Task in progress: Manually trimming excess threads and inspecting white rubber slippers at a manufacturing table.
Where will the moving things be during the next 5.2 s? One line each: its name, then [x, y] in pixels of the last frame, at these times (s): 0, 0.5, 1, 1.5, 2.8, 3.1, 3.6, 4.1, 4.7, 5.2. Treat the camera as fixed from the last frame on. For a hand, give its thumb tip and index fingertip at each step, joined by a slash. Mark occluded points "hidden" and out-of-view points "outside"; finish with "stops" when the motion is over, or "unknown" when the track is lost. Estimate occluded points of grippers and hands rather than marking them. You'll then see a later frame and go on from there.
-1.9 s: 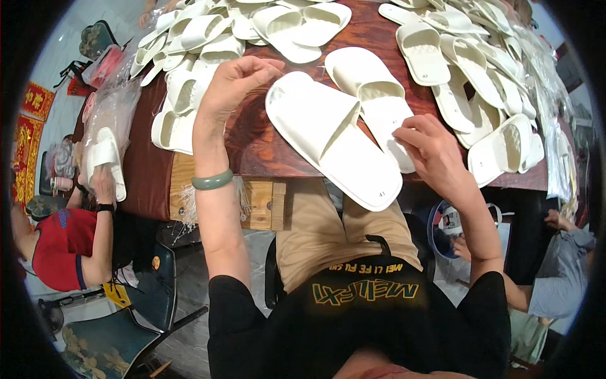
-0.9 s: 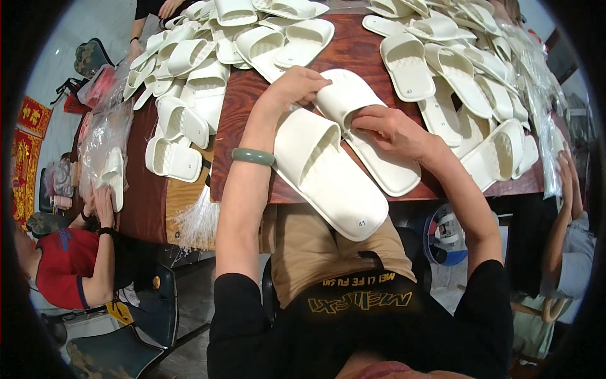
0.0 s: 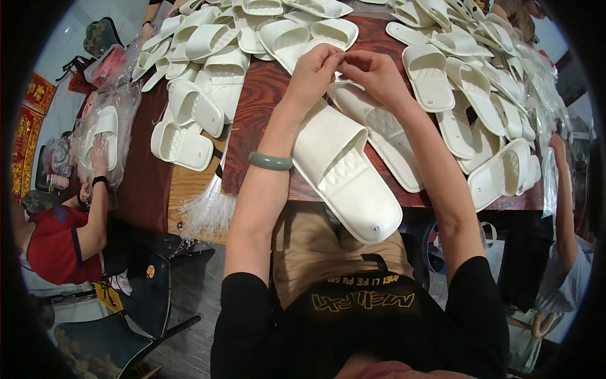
thin white plastic tie: [340, 61] [341, 62] [343, 59] [341, 61] [342, 65] [341, 66] [341, 63] [343, 66] [345, 66] [374, 129]
left hand: [340, 55]/[343, 55] [333, 53]/[336, 54] [336, 54]/[342, 56] [335, 58]/[339, 54] [341, 64]/[343, 64] [341, 65]/[342, 64] [340, 65]/[342, 62] [341, 69]/[343, 66] [340, 65]/[342, 63] [242, 36]/[240, 21]
right hand: [349, 62]/[347, 55] [358, 55]/[350, 56] [358, 59]/[347, 55] [352, 62]/[346, 67] [346, 69]/[345, 74] [344, 70]/[343, 74] [349, 68]/[345, 71] [351, 71]/[348, 73] [350, 70]/[347, 70] [367, 58]/[360, 67]

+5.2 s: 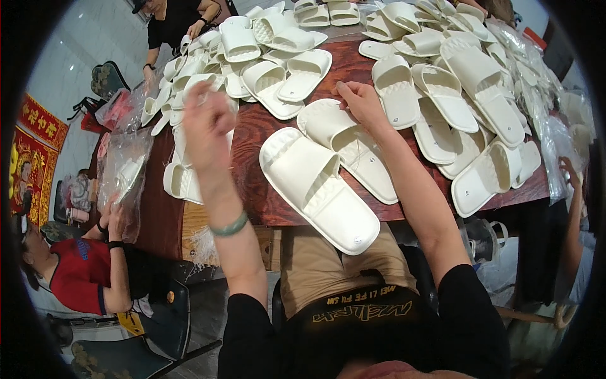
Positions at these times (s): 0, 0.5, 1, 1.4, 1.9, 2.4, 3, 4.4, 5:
white rubber slipper: [318, 189] [316, 193] [272, 192] [212, 195] [150, 199] stops
white rubber slipper: [350, 148] [345, 145] [302, 146] hidden hidden hidden hidden [136, 241] [136, 241]
white rubber slipper: [481, 90] [481, 90] [481, 90] [481, 90] [481, 90] [483, 84] [464, 75] [312, 185] [289, 200]
white rubber slipper: hidden hidden hidden hidden hidden hidden [479, 101] [334, 144] [326, 147]
left hand: [210, 97]/[208, 82] [326, 168]/[333, 151] [261, 153]/[260, 150] [149, 157]/[149, 156] [176, 124]/[176, 117] [308, 105]/[304, 110] [311, 121]/[310, 122] [217, 147]/[232, 142] [341, 229]/[342, 185]
right hand: [335, 84]/[332, 94] [335, 83]/[333, 92] [349, 86]/[347, 93] [327, 100]/[331, 105] [330, 102]/[332, 104] [494, 64]/[504, 43] [476, 64]/[480, 46] [312, 161]/[314, 138] [341, 236]/[328, 197]

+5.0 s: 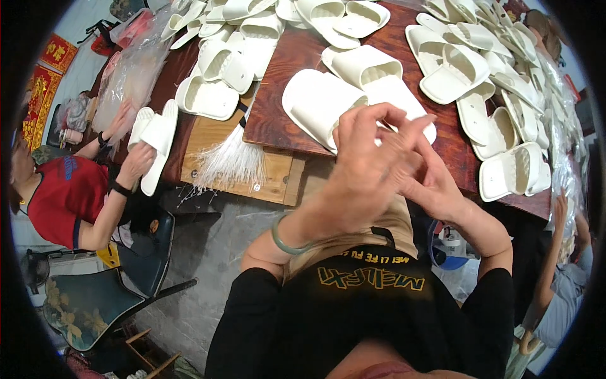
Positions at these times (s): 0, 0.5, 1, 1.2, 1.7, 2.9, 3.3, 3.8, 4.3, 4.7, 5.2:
white rubber slipper: [339, 118] [339, 118] [350, 130] [351, 129] [348, 130] [353, 131] stops
thin white plastic tie: hidden [416, 172] [386, 128] [365, 113] [313, 88] [305, 63] [333, 51] [334, 43] [345, 38] [341, 39] [343, 30]
left hand: [412, 158]/[417, 117] [387, 176]/[397, 156] [300, 81]/[301, 79] [304, 88]/[311, 80] [305, 93]/[314, 89] [293, 52]/[299, 50] [328, 39]/[333, 48] [333, 40]/[340, 47] [345, 38]/[348, 37] [339, 35]/[343, 35] [331, 29]/[339, 28]
right hand: [402, 169]/[390, 128] [440, 177]/[432, 170] [397, 134]/[393, 131] [375, 119]/[374, 116] [358, 112]/[361, 113] [436, 129]/[428, 110] [389, 121]/[379, 106] [378, 93]/[369, 82] [376, 96]/[367, 84] [348, 45]/[348, 36] [354, 32]/[349, 32]

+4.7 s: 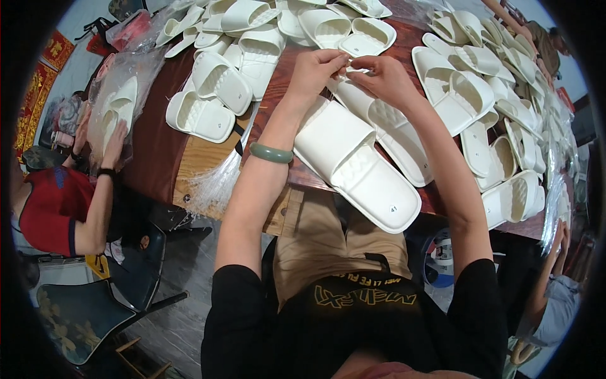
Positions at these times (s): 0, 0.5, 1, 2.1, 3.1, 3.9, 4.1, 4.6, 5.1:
left hand: [346, 58]/[350, 57] [340, 51]/[348, 50] [340, 60]/[347, 55] [338, 63]/[348, 63] [337, 62]/[347, 65] [339, 65]/[349, 68] [339, 66]/[347, 69] [348, 71]/[351, 79] [347, 70]/[349, 74]
right hand: [356, 69]/[355, 58] [364, 56]/[358, 55] [356, 66]/[352, 67] [355, 69]/[351, 69] [356, 70]/[352, 70] [357, 72]/[354, 70] [355, 67]/[352, 64] [360, 72]/[357, 71] [357, 74]/[354, 75]

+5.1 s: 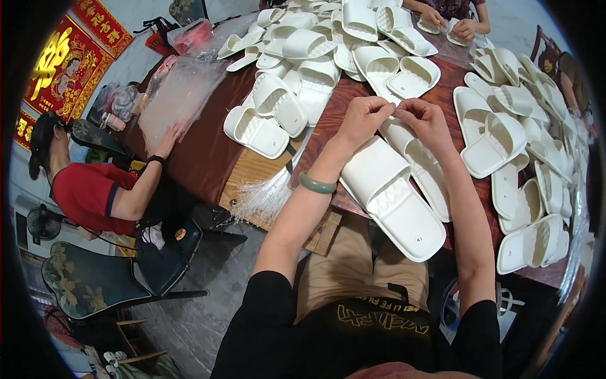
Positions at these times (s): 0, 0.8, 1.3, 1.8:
left hand: [391, 108]/[393, 112] [395, 110]/[395, 115] [387, 99]/[388, 107] [99, 331]/[91, 281]
right hand: [399, 112]/[397, 113] [401, 112]/[399, 112] [412, 97]/[408, 97] [417, 91]/[414, 92]

